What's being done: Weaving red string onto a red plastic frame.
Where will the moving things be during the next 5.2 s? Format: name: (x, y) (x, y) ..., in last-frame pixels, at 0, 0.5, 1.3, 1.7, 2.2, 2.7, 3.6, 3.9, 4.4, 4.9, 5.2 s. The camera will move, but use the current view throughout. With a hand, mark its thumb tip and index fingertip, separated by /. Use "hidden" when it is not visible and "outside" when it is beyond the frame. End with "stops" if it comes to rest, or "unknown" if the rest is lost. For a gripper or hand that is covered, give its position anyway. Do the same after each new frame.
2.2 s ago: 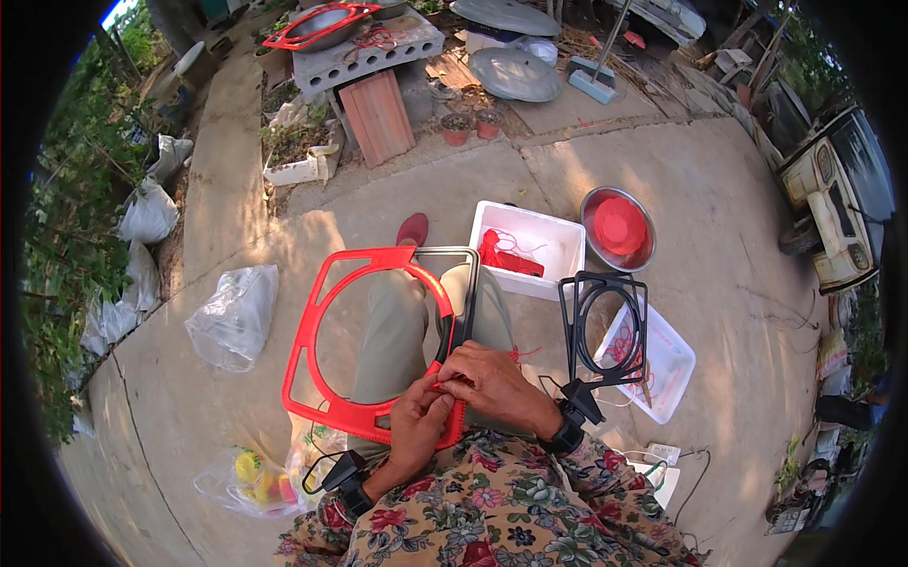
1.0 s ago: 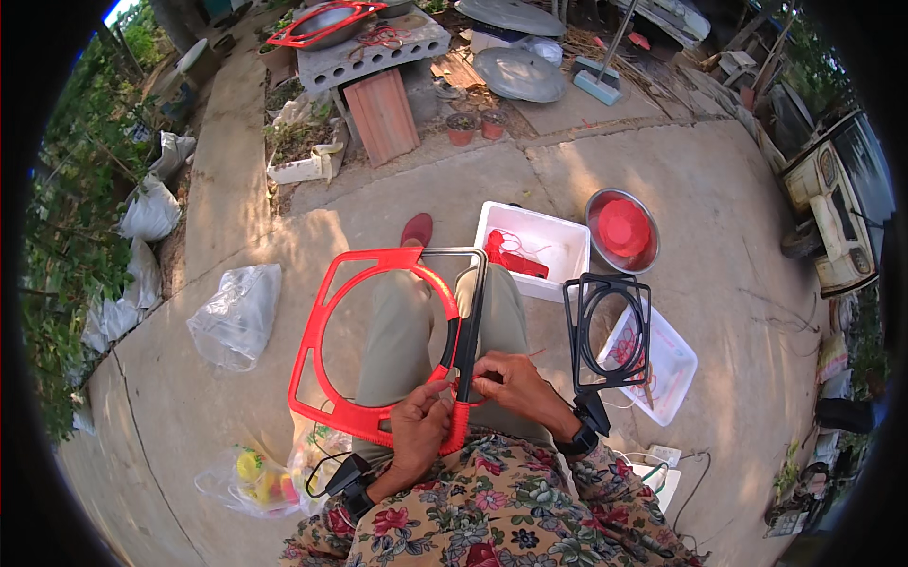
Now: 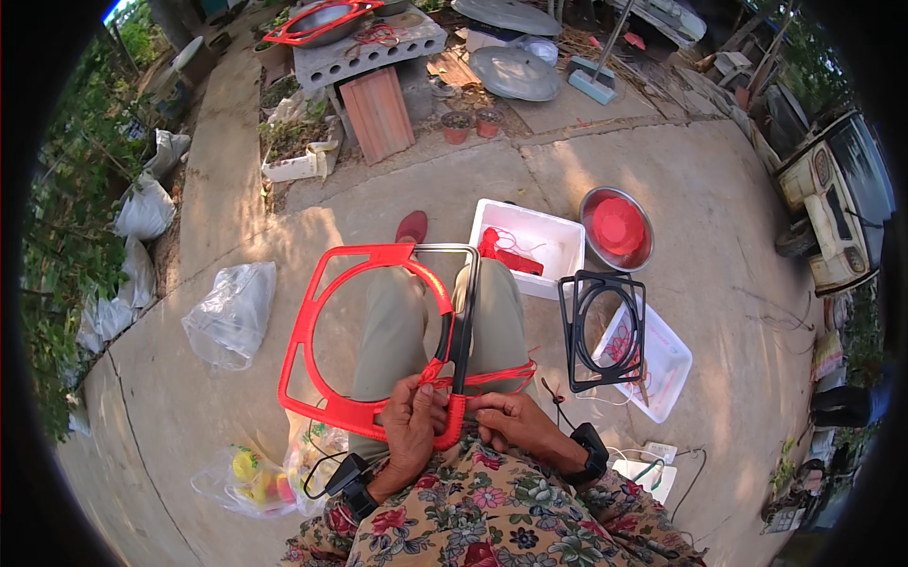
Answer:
bundle of red string: (468, 378) (442, 377) (529, 371) (678, 363) (502, 382) (600, 404) (526, 412) (530, 406) (460, 377) (460, 367) (464, 373)
left hand: (427, 385)/(431, 380) (426, 387)/(433, 380) (451, 399)/(451, 392) (461, 401)/(461, 395) (453, 401)/(460, 398) (455, 404)/(459, 397) (455, 394)/(462, 392) (457, 406)/(463, 409) (458, 398)/(453, 376) (442, 386)/(447, 395) (441, 395)/(443, 405)
right hand: (479, 416)/(467, 413) (451, 391)/(433, 364) (561, 380)/(563, 390) (685, 370)/(686, 368) (505, 387)/(499, 383) (605, 402)/(597, 402) (523, 438)/(517, 440) (530, 420)/(524, 426) (492, 378)/(487, 369) (496, 386)/(493, 371) (464, 398)/(453, 396)

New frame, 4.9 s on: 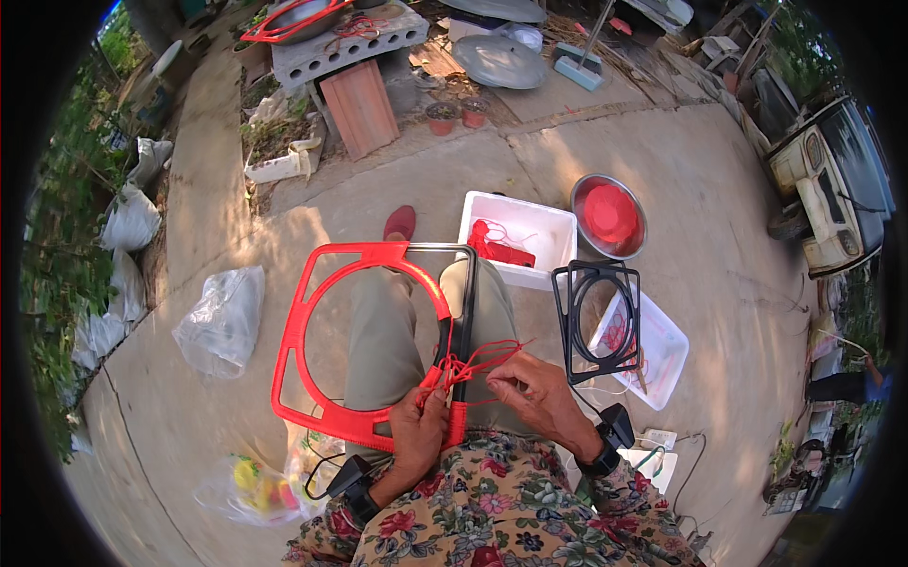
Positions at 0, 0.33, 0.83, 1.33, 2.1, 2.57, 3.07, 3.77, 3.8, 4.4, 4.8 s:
bundle of red string: (457, 369) (461, 374) (455, 379) (695, 343) (491, 366) (559, 404) (574, 419) (563, 419) (563, 417) (606, 364) (594, 344)
left hand: (439, 389)/(445, 397) (439, 398)/(441, 408) (439, 403)/(444, 409) (458, 412)/(466, 411) (455, 418)/(462, 413) (457, 409)/(462, 396) (460, 388)/(467, 399) (454, 411)/(463, 402) (453, 412)/(463, 404) stops
right hand: (495, 388)/(492, 373) (462, 400)/(451, 399) (457, 400)/(446, 399) (703, 351)/(697, 347) (488, 398)/(503, 387) (558, 424)/(553, 425) (581, 431)/(574, 431) (575, 442)/(572, 446) (574, 445)/(572, 448) (606, 388)/(604, 392) (604, 355)/(595, 361)

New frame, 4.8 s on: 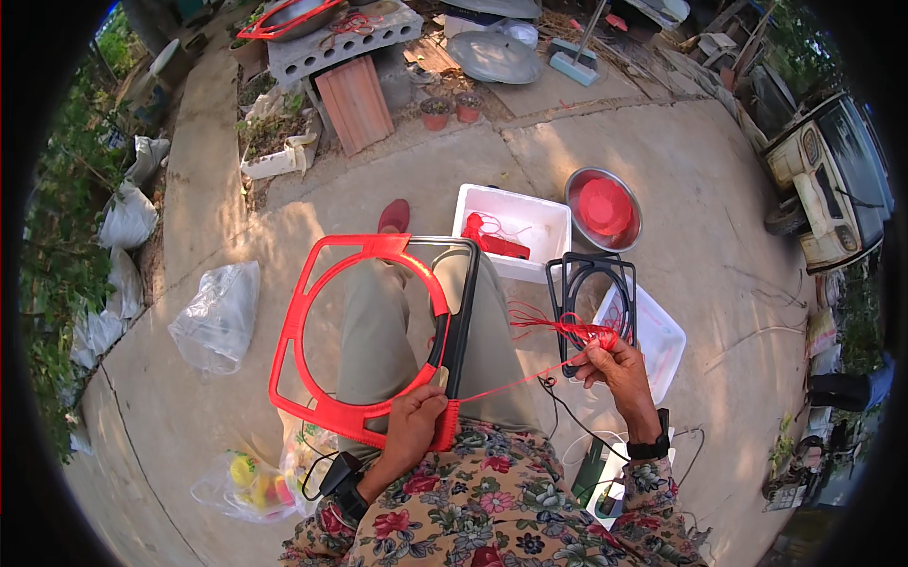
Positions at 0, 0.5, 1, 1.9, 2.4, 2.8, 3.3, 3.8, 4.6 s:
bundle of red string: (585, 333) (483, 287) (446, 357) (429, 359) stops
left hand: (441, 397)/(451, 399) (438, 391)/(441, 383) (438, 385)/(440, 369) (418, 387)/(422, 389) (426, 398)/(432, 399) (424, 398)/(430, 398) (424, 395)/(429, 396) (423, 393)/(428, 394) (417, 387)/(421, 385)
right hand: (595, 344)/(586, 350) (474, 324)/(489, 321) (450, 393)/(457, 389) (457, 392)/(452, 391) (446, 392)/(442, 393) (492, 407)/(483, 398) (470, 403)/(454, 394) (478, 390)/(464, 379) (456, 382)/(459, 339)

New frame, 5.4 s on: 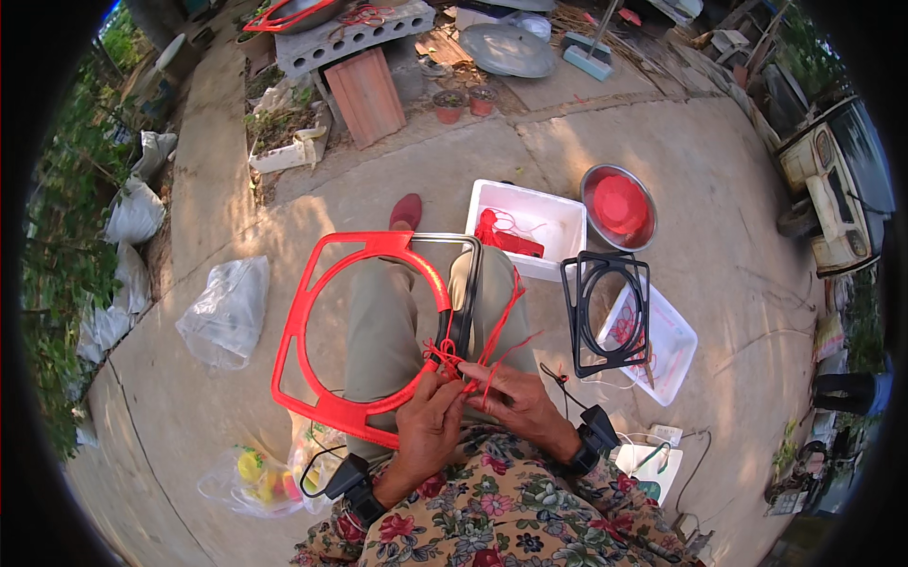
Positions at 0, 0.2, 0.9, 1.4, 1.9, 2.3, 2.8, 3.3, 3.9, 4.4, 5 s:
bundle of red string: (457, 363) (460, 364) (505, 372) (496, 378) (484, 390) (483, 385) (454, 378) (450, 370) (613, 361) (632, 386) (556, 425)
left hand: (461, 397)/(461, 384) (463, 395)/(464, 383) (449, 388)/(460, 396) (443, 390)/(457, 396) (442, 389)/(458, 398) (442, 389)/(449, 388) (443, 401)/(450, 388) (441, 398)/(443, 381) (473, 398)/(448, 388) (456, 398)/(446, 388) (446, 386)/(451, 384)
right hand: (474, 398)/(471, 361) (478, 395)/(468, 373) (530, 396)/(528, 399) (484, 401)/(481, 401) (458, 406)/(452, 404) (469, 392)/(466, 380) (451, 392)/(449, 373) (461, 371)/(463, 367) (680, 330)/(675, 335) (634, 366)/(628, 361) (554, 442)/(555, 451)

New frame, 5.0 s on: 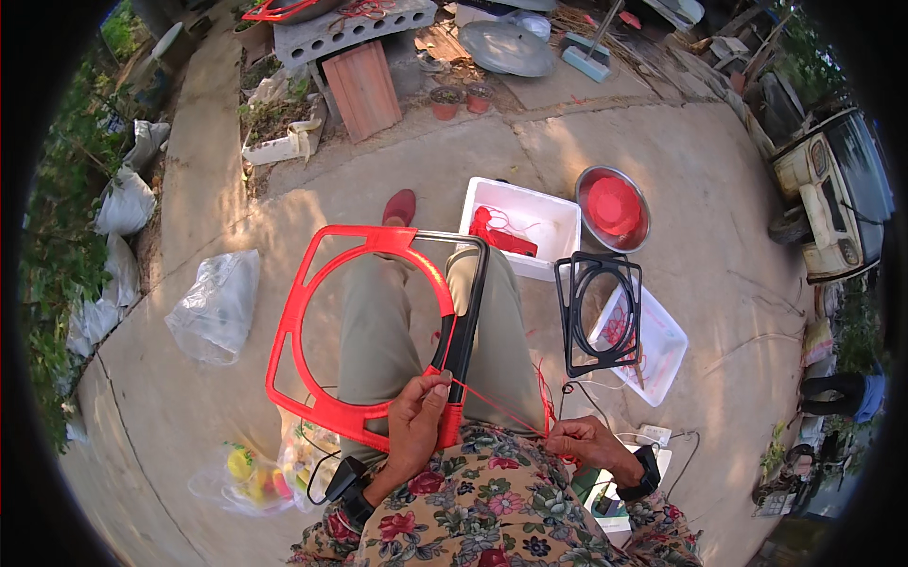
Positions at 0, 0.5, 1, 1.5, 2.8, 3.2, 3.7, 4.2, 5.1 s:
bundle of red string: (550, 425) (554, 461) (561, 459) (563, 453) (423, 384) (444, 388) (453, 386) (702, 362) (535, 423)
left hand: (441, 386)/(446, 384) (448, 384)/(457, 389) (445, 399)/(454, 406) (456, 406)/(466, 412) (422, 387)/(426, 380) (430, 398)/(440, 401) (435, 392)/(453, 408) (444, 408)/(454, 405) (432, 384)/(453, 407)
right hand: (548, 442)/(549, 451) (554, 476)/(564, 488) (554, 468)/(560, 479) (560, 449)/(558, 459) (491, 396)/(487, 385) (451, 407)/(446, 406) (467, 399)/(464, 395) (724, 373)/(724, 375) (533, 461)/(535, 464)

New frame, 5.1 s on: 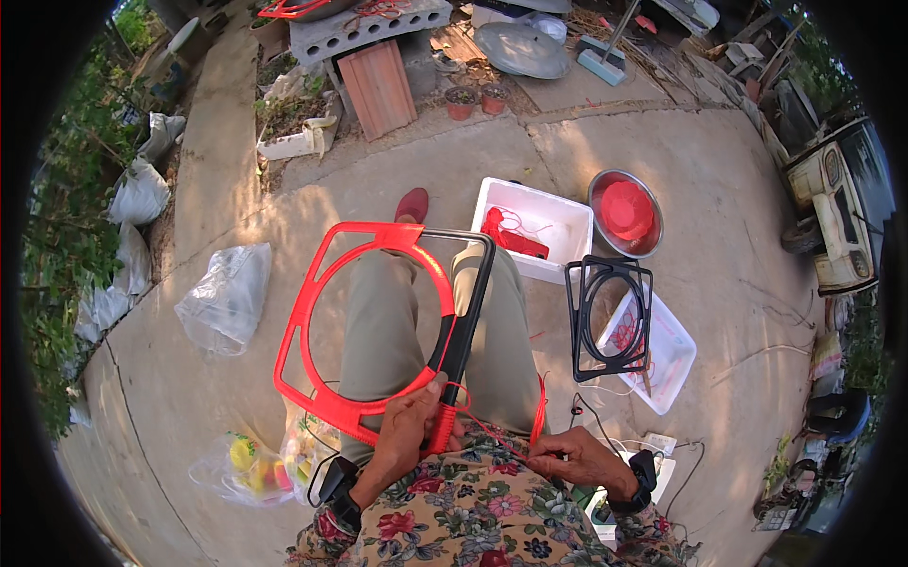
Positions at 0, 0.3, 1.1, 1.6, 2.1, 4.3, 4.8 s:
bundle of red string: (538, 425) (567, 443) (556, 459) (574, 417) (538, 330) (438, 393) (512, 386)
left hand: (436, 380)/(455, 405) (445, 387)/(454, 402) (442, 401)/(452, 385) (463, 410)/(464, 397) (430, 394)/(434, 391) (428, 401)/(432, 395) (417, 392)/(429, 394)
right hand: (533, 464)/(535, 467) (578, 456)/(575, 461) (587, 496)/(587, 496) (605, 420)/(597, 414) (526, 336)/(530, 323) (450, 396)/(444, 379) (569, 365)/(546, 366)

